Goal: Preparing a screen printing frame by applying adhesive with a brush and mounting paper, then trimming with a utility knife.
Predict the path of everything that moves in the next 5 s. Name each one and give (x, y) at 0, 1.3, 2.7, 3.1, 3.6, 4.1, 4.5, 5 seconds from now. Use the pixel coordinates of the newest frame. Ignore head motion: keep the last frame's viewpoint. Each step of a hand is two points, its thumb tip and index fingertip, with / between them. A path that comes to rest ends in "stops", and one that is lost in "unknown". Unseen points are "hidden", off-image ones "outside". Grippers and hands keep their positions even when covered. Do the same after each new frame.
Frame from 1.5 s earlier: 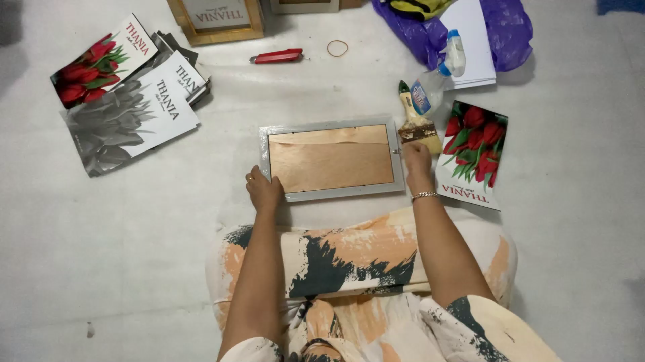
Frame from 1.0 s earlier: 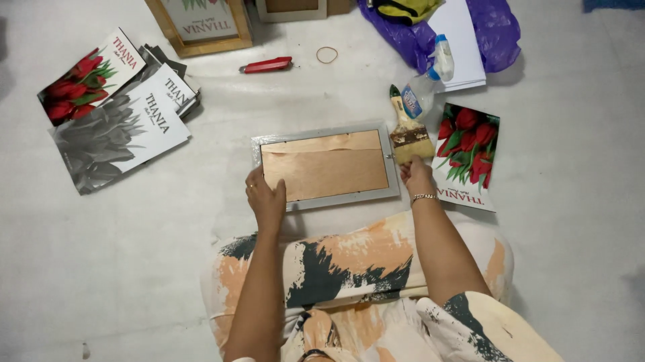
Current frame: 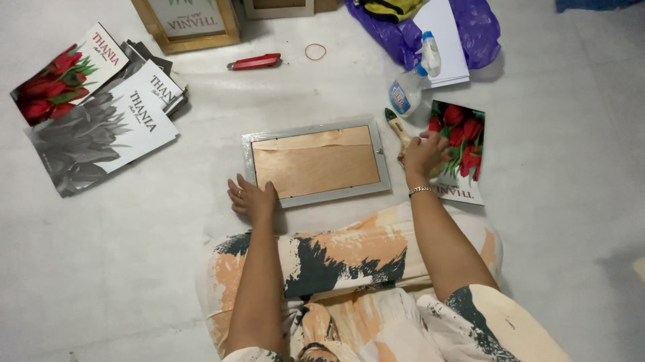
wide paintbrush with green-tipped handle: (405, 139) (403, 129) (400, 147) (407, 179) (325, 184) (263, 159) (276, 167) (285, 107)
left hand: (269, 184)/(238, 176) (282, 211)/(247, 179) (283, 214)/(252, 173) (287, 213)/(252, 176) (202, 185)/(212, 188) (198, 191)/(208, 192) (209, 185)/(214, 187) (211, 185)/(215, 187)
right hand: (416, 140)/(422, 136) (398, 127)/(405, 127) (397, 142)/(403, 147) (397, 170)/(406, 165) (333, 189)/(319, 174) (260, 156)/(265, 147) (272, 165)/(278, 156) (273, 109)/(282, 103)

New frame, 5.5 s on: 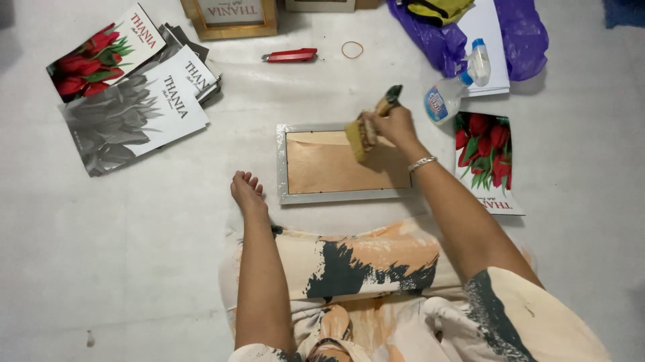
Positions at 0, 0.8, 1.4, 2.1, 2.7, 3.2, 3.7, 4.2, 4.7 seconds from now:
wide paintbrush with green-tipped handle: (371, 126) (439, 111) (322, 123) (305, 130) (438, 117) (438, 188) (345, 176) (307, 175) (309, 114)
right hand: (363, 119)/(375, 119) (436, 118)/(442, 105) (319, 127)/(321, 117) (309, 134)/(304, 123) (428, 118)/(444, 112) (436, 184)/(441, 181) (347, 178)/(349, 168) (305, 172)/(313, 164) (303, 115)/(316, 108)

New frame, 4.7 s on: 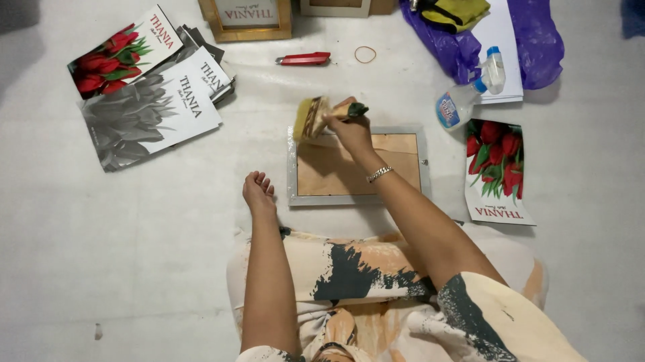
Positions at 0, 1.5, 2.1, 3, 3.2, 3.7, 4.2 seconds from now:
wide paintbrush with green-tipped handle: (322, 117) (412, 170) (429, 158) (436, 140) (429, 142) (431, 184) (407, 184)
left hand: (253, 172)/(256, 172) (261, 173)/(264, 173) (281, 177)/(247, 176) (294, 184)/(247, 175) (296, 184)/(246, 174) (295, 185)/(246, 174) (283, 176)/(244, 175)
right hand: (316, 117)/(329, 111) (415, 165)/(419, 156) (429, 158)/(430, 153) (425, 139)/(435, 136) (415, 142)/(427, 141) (417, 185)/(429, 172) (408, 199)/(414, 188)

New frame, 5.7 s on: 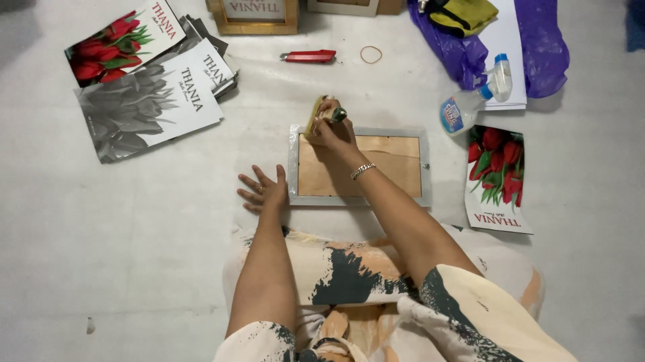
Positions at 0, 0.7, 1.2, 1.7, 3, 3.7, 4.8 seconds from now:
wide paintbrush with green-tipped handle: (324, 117) (436, 122) (318, 145) (438, 137) (432, 160) (462, 164) (438, 148)
right hand: (305, 114)/(310, 110) (441, 134)/(440, 127) (315, 150)/(317, 132) (437, 140)/(442, 135) (424, 162)/(431, 158) (456, 173)/(462, 171) (429, 150)/(436, 135)

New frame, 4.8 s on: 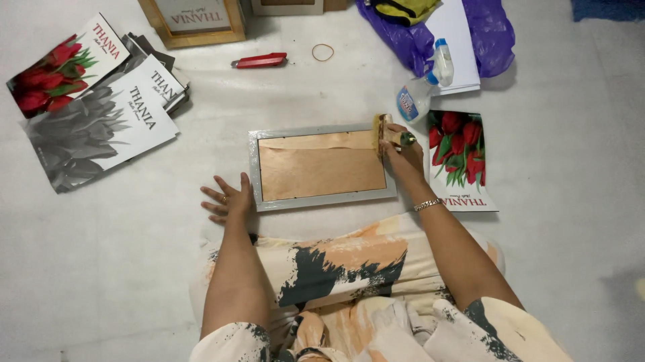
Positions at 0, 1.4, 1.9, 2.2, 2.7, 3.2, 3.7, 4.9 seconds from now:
wide paintbrush with green-tipped handle: (391, 136) (321, 187) (266, 176) (269, 162) (305, 138) (359, 135) (269, 174) (323, 183)
right hand: (382, 139)/(388, 123) (322, 193)/(314, 187) (265, 177)/(267, 168) (264, 164)/(271, 159) (297, 141)/(305, 135) (359, 140)/(360, 128) (260, 174)/(270, 174) (322, 185)/(324, 176)

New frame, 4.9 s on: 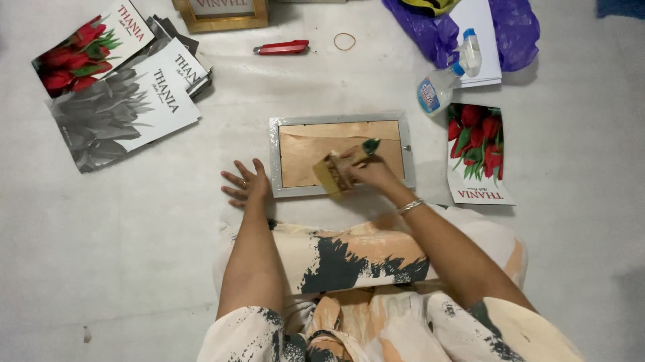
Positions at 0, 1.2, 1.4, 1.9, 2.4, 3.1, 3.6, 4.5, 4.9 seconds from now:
wide paintbrush with green-tipped handle: (343, 168) (436, 152) stops
left hand: (254, 158)/(234, 164) (258, 156)/(234, 162) (260, 156)/(233, 163) (280, 165)/(232, 160) (282, 169)/(233, 159) (286, 177)/(278, 175) (274, 174)/(264, 171) (275, 159)/(265, 154) (277, 156)/(264, 151)
right hand: (342, 170)/(343, 162) (434, 170)/(422, 159) (425, 162)/(423, 160) (403, 162)/(409, 150) (406, 162)/(403, 158) (406, 171)/(403, 164) (397, 164)/(394, 160) (298, 60)/(292, 52) (293, 55)/(291, 47)

